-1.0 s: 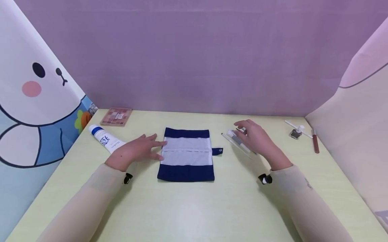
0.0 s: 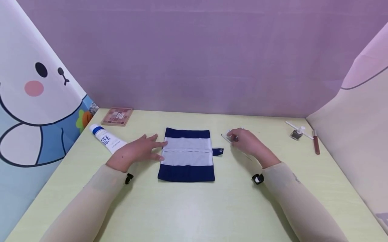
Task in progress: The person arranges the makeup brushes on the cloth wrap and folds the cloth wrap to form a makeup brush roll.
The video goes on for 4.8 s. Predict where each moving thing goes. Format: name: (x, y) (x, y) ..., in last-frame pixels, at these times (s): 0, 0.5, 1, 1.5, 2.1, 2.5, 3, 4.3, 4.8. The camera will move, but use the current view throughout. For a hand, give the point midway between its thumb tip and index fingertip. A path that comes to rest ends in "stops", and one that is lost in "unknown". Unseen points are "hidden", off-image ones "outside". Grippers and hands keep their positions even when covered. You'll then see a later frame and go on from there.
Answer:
thin white makeup brush with dark tip: (232, 143) (232, 144) (231, 145) (232, 144) (232, 147) (221, 141) (196, 135) (175, 131) (171, 139)
right hand: (229, 140) (229, 142) (227, 142) (227, 143) (224, 139) (216, 132) (195, 124) (175, 124) (172, 127)

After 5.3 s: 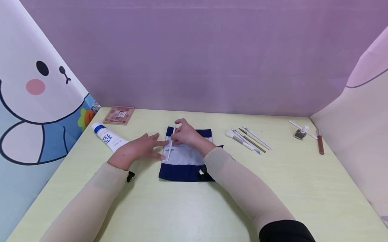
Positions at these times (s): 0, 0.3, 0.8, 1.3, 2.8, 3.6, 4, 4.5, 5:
thin white makeup brush with dark tip: (172, 143) (171, 145) (172, 148) (171, 150) stops
right hand: (172, 129) (171, 132) (171, 137) (170, 139) (226, 122) (233, 137) (233, 140) (232, 139) (230, 135)

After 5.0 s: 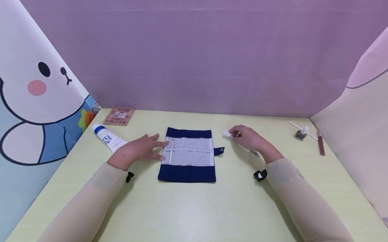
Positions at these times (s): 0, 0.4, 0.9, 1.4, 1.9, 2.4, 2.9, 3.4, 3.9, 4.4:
thick white fluffy makeup brush: (236, 141) (231, 138) (212, 132) (190, 132) (183, 131) (184, 134) (182, 145) (179, 150) (180, 152) (180, 156)
right hand: (230, 136) (223, 132) (206, 125) (188, 124) (183, 122) (183, 127) (181, 137) (181, 141) (179, 142) (181, 147)

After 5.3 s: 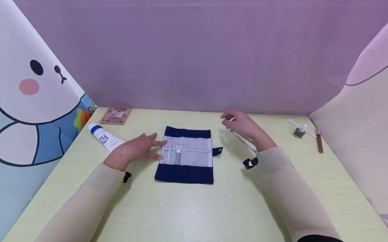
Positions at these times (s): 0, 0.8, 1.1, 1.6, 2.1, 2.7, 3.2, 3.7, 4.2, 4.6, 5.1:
slim pale lavender makeup brush: (244, 141) (244, 142) (243, 142) (242, 143) (241, 143) (241, 142) (235, 137) (216, 132) (205, 127) (195, 127) (193, 130)
right hand: (221, 120) (236, 136) (235, 137) (234, 138) (233, 138) (233, 136) (227, 130) (213, 125) (203, 119) (194, 121) (193, 124)

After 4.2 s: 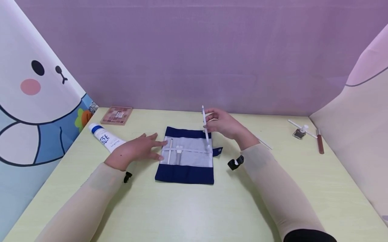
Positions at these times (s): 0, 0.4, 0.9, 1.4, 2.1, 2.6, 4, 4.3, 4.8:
slim pale lavender makeup brush: (206, 127) (195, 127) (194, 131) (190, 139) (189, 146) (188, 150) stops
right hand: (203, 120) (195, 121) (193, 125) (189, 128) (189, 134) (188, 140) (215, 126) (231, 126) (239, 133)

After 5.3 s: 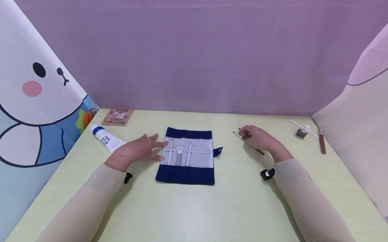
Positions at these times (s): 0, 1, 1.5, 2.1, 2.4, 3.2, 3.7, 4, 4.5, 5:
slim gold makeup brush: (249, 143) (249, 144) (243, 138) (222, 133) (213, 130) (202, 130) (199, 132) (199, 134) (197, 141) (198, 145)
right hand: (242, 137) (239, 140) (234, 133) (217, 126) (209, 123) (201, 121) (198, 125) (198, 126) (196, 130) (195, 133)

